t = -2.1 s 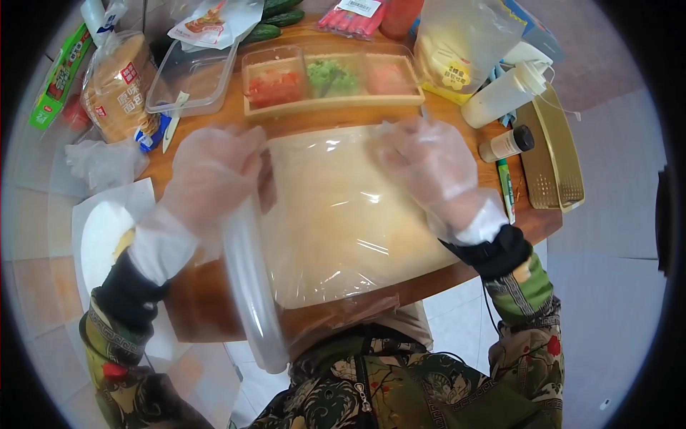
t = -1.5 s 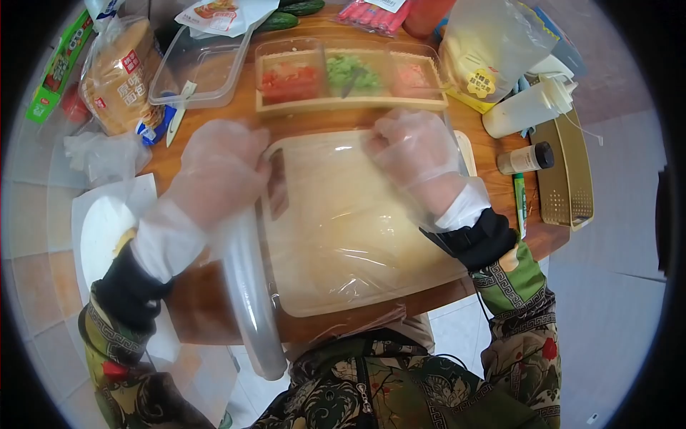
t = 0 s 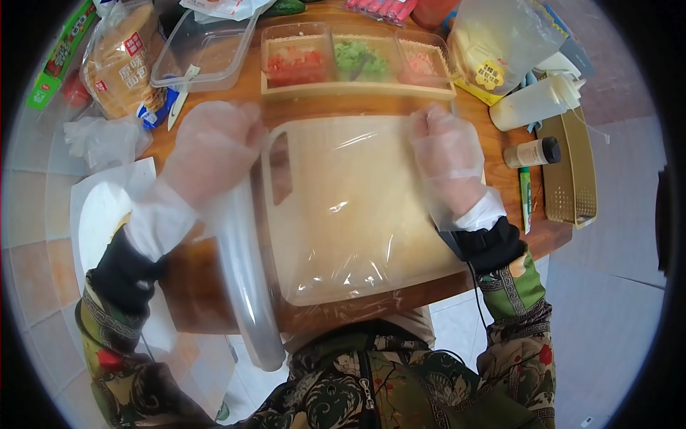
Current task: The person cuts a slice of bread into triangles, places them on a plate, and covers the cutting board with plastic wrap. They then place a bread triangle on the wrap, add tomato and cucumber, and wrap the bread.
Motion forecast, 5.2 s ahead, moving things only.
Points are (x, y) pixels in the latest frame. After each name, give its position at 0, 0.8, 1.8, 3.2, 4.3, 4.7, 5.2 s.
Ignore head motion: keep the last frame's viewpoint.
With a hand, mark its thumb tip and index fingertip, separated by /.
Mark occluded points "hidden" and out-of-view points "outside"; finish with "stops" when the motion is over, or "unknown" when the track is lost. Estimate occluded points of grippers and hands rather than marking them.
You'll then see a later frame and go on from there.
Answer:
roll of clear plastic wrap: (243, 257) (244, 247) (236, 216) (246, 238) stops
white-handled knife: (472, 137) (472, 137) (472, 137) (472, 137) (455, 181) (453, 177) (477, 199)
left hand: (256, 128)/(245, 125) (252, 198)/(201, 148) (252, 146)/(203, 99) (307, 194)/(347, 165) (298, 181)/(327, 149) (302, 167)/(332, 130) (295, 158)/(330, 123)
right hand: (414, 115)/(426, 126) (421, 130)/(425, 125) (431, 102)/(428, 98) (424, 270)/(407, 261) (458, 240)/(465, 217) (465, 229)/(469, 193) (488, 238)/(489, 197)

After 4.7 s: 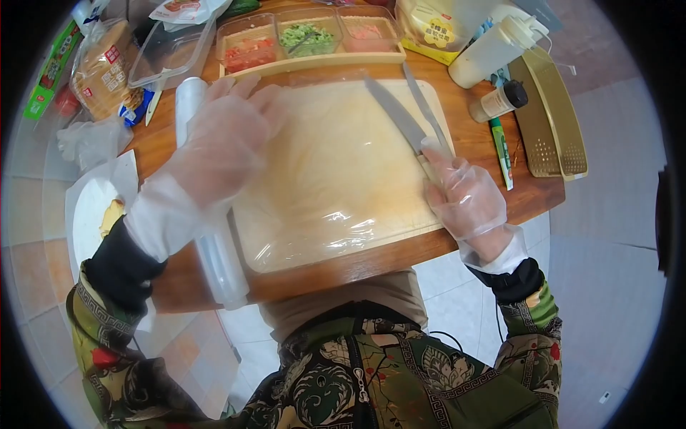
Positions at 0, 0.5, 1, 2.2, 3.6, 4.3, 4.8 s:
white-handled knife: (413, 133) (444, 153) (356, 241) (303, 259) (292, 268) (312, 303) (307, 266)
left hand: (254, 136)/(281, 101) (250, 130)/(280, 97) (237, 140)/(273, 123) (278, 134)/(302, 136) (271, 154)/(303, 151) (272, 142)/(303, 146) (270, 146)/(308, 140)
right hand: (434, 185)/(429, 144) (462, 193)/(455, 147) (389, 291)/(378, 243) (332, 317)/(325, 264) (326, 324)/(304, 280) (342, 356)/(331, 310) (337, 325)/(334, 269)

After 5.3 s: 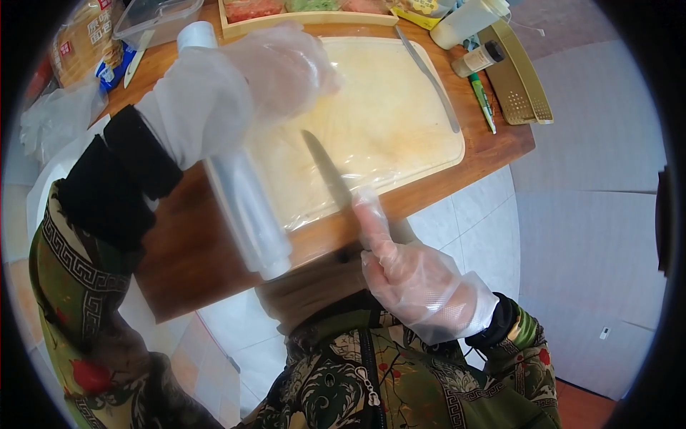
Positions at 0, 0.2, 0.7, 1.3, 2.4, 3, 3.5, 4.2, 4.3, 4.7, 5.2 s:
roll of clear plastic wrap: (229, 164) (229, 164) (229, 164) (229, 164) (229, 164) (229, 164) (215, 147) (213, 153) (214, 152) (211, 152) (208, 152)
white-handled knife: (343, 196) (343, 191) (342, 194) (370, 241) (460, 81) (451, 81) stops
left hand: (297, 86)/(333, 81) (299, 82)/(336, 75) (294, 82)/(331, 78) (302, 84)/(327, 82) (315, 78)/(339, 73) (252, 89)/(277, 63) (210, 171)/(202, 78) (240, 153)/(168, 113) (239, 156)/(166, 109) (231, 165)/(181, 101) (230, 164)/(167, 105)
right hand: (374, 262)/(372, 195) (377, 261)/(371, 191) (374, 266)/(369, 197) (399, 310)/(391, 250) (464, 112)/(464, 81) (439, 96)/(434, 76) (424, 162)/(431, 154) (405, 175)/(423, 168) (406, 175)/(422, 167) (408, 175)/(421, 168) (416, 178)/(423, 168)

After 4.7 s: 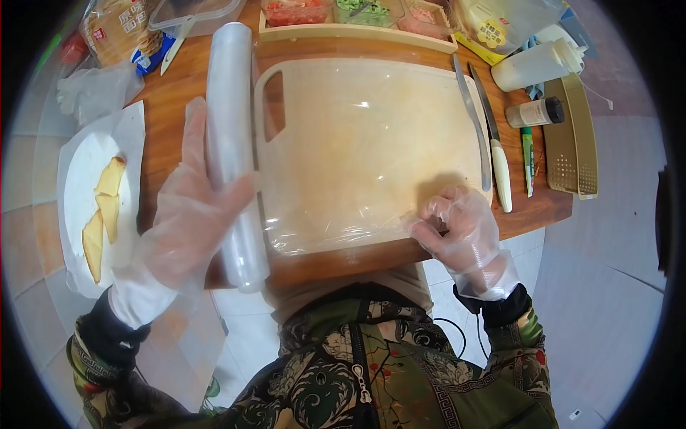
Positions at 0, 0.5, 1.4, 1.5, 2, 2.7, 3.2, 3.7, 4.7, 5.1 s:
roll of clear plastic wrap: (233, 157) (229, 157) (226, 158) (226, 158) (214, 160) (197, 161) (185, 154) stops
left hand: (241, 183)/(206, 108) (240, 181)/(192, 110) (232, 183)/(192, 113) (235, 184)/(194, 115) (230, 177)/(183, 114) (213, 181)/(171, 121) (231, 210)/(205, 124) (308, 127)/(335, 99) (325, 76)/(335, 60) (324, 38)/(314, 48)
right hand: (415, 226)/(431, 222) (421, 231)/(431, 224) (413, 237)/(390, 231) (413, 239)/(390, 231) (415, 237)/(392, 232) (412, 236)/(390, 231) (417, 244)/(394, 236) (472, 162)/(465, 154) (420, 58)/(418, 60) (404, 50)/(407, 57)

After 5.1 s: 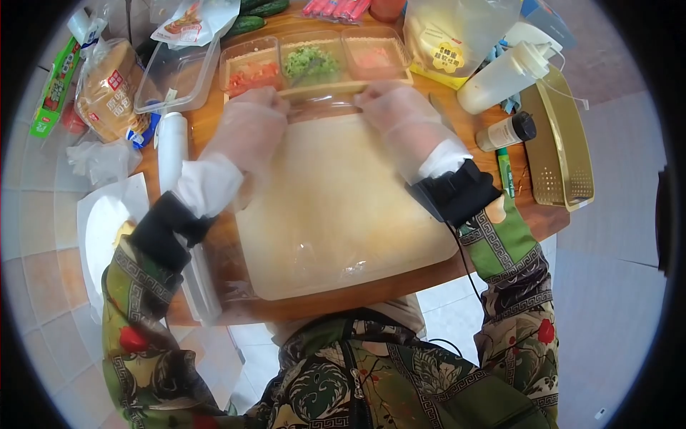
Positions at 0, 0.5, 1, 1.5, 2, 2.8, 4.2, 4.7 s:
left hand: (280, 104)/(275, 113) (269, 129)/(267, 119) (260, 157)/(250, 147) (278, 249)/(288, 240) (281, 272)/(295, 263) (277, 262)/(294, 252) (283, 297)/(283, 283) (269, 251)/(286, 234)
right hand: (355, 101)/(364, 103) (391, 118)/(391, 117) (394, 229)/(388, 223) (380, 261)/(375, 256) (391, 264)/(385, 262) (389, 277)/(385, 274) (391, 284)/(392, 276) (395, 247)/(397, 232)

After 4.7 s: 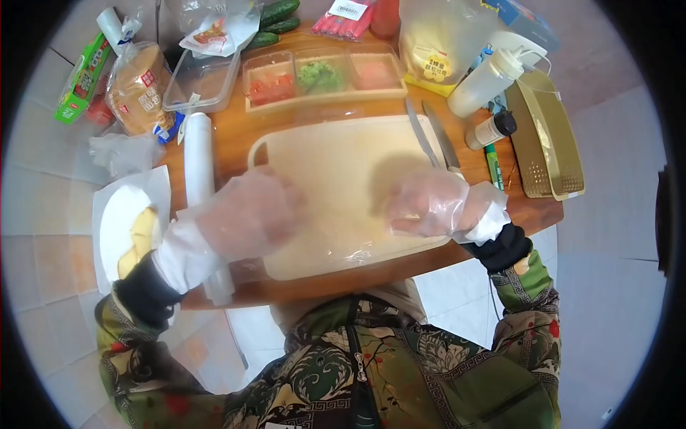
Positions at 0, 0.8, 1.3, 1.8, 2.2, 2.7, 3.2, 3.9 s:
triangular bread slice: (143, 224) (143, 224) (143, 224) (143, 224) (143, 224) (146, 219) (136, 216) (168, 140)
left hand: (284, 232)/(299, 217) (314, 176)/(313, 169) (209, 204)/(213, 184) (113, 247)/(114, 234) (118, 244)/(119, 235) (142, 233)/(139, 209) (132, 231)/(125, 219) (160, 154)/(157, 155)
right hand: (394, 229)/(396, 217) (389, 180)/(379, 169) (371, 166)/(355, 150) (257, 181)/(234, 175) (158, 222)/(139, 217) (173, 214)/(152, 211) (146, 210)/(147, 207) (175, 155)/(177, 127)

